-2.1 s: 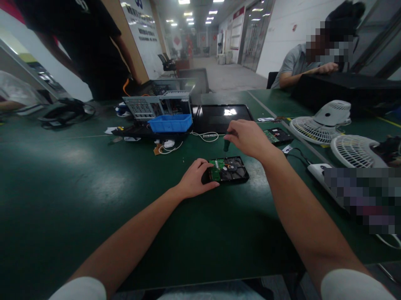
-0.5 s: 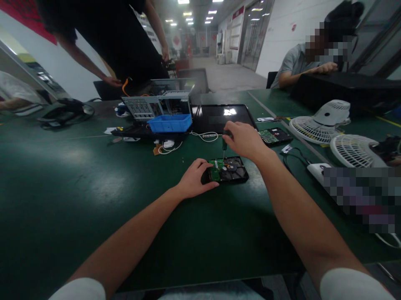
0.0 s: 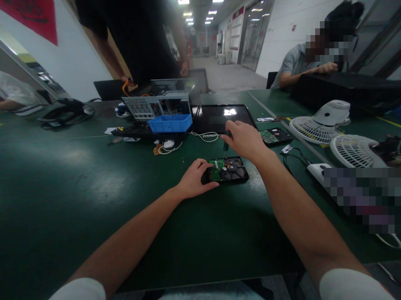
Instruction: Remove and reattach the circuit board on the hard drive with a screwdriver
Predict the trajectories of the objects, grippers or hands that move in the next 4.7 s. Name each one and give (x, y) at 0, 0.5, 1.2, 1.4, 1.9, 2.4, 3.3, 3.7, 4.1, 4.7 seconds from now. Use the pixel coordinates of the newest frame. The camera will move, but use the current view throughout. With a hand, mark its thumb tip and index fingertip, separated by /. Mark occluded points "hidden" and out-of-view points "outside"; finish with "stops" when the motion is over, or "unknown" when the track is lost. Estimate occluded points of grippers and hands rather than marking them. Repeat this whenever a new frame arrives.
green-handled screwdriver: (226, 148) (225, 148) (224, 147) (224, 147) (226, 151) (226, 148) (224, 146) (227, 140) (238, 146) (251, 154)
left hand: (218, 185)/(215, 165) (218, 185)/(215, 165) (218, 185)/(215, 165) (218, 184)/(215, 165) (218, 185)/(215, 165) (218, 185)/(214, 165) (217, 186)/(216, 166) (217, 187)/(217, 168) (172, 161)/(173, 157) (183, 163)/(183, 163)
right hand: (224, 135)/(226, 131) (225, 138)/(226, 132) (222, 135)/(224, 131) (221, 136)/(223, 130) (219, 138)/(225, 141) (223, 146)/(224, 144) (221, 147)/(221, 140) (221, 141)/(225, 133) unknown

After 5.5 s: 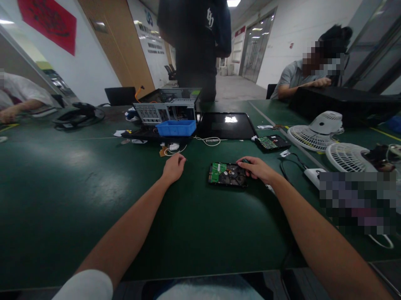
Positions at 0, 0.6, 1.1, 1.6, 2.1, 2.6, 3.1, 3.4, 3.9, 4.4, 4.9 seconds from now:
black hard drive with green circuit board: (227, 174) (228, 177) (227, 180) (228, 182) (230, 185) (230, 184) (230, 184) (230, 184) (229, 187) (229, 189) (228, 185)
left hand: (184, 160)/(185, 160) (187, 162)/(188, 160) (187, 161)/(189, 158) (190, 159)/(194, 156) (222, 165)/(225, 163) (225, 166)/(228, 166) (225, 165)/(227, 166) (224, 165)/(227, 166) (210, 177)/(215, 174) (221, 199)/(224, 177) (221, 193)/(224, 173)
right hand: (238, 163)/(237, 163) (238, 165)/(237, 166) (239, 167)/(239, 168) (238, 170)/(238, 171) (236, 170)/(234, 168) (236, 170)/(234, 168) (236, 170)/(234, 168) (236, 170)/(234, 168) (234, 169)/(234, 168) (246, 151)/(249, 150) (246, 150)/(250, 146)

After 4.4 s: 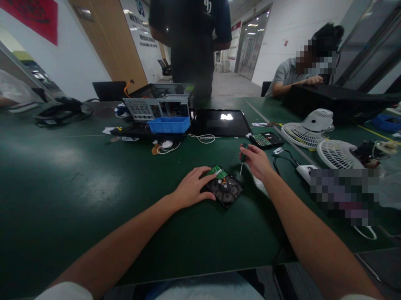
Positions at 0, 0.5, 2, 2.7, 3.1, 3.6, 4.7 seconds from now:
green-handled screwdriver: (242, 158) (237, 153) (234, 151) stops
left hand: (215, 197)/(218, 175) (215, 191)/(218, 170) (216, 188)/(219, 170) (215, 188)/(219, 170) (216, 188)/(217, 171) (220, 196)/(217, 170) (232, 203)/(229, 172)
right hand: (241, 149)/(243, 148) (240, 147)/(244, 143) (233, 152)/(237, 139) stops

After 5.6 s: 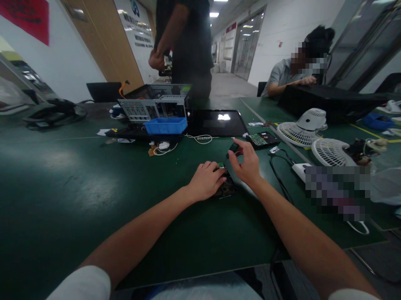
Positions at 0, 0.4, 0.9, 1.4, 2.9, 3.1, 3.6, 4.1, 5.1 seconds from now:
black hard drive with green circuit board: (222, 182) (221, 182) (220, 183) (220, 183) (220, 182) (220, 182) (220, 183) (221, 183) (215, 179)
left hand: (226, 178)/(226, 170) (225, 171)/(225, 173) (222, 172)/(222, 174) (222, 170)/(222, 172) (222, 171)/(225, 173) (223, 171)/(224, 173) (223, 171)/(225, 174) (229, 176)/(224, 172) (228, 199)/(223, 175)

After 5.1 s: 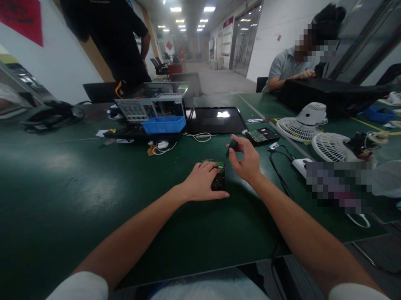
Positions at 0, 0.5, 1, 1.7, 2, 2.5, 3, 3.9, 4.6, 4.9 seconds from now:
black hard drive with green circuit board: (214, 177) (212, 173) (210, 168) stops
left hand: (228, 196)/(223, 173) (221, 189)/(222, 170) (213, 181)/(216, 167) (209, 180)/(213, 164) stops

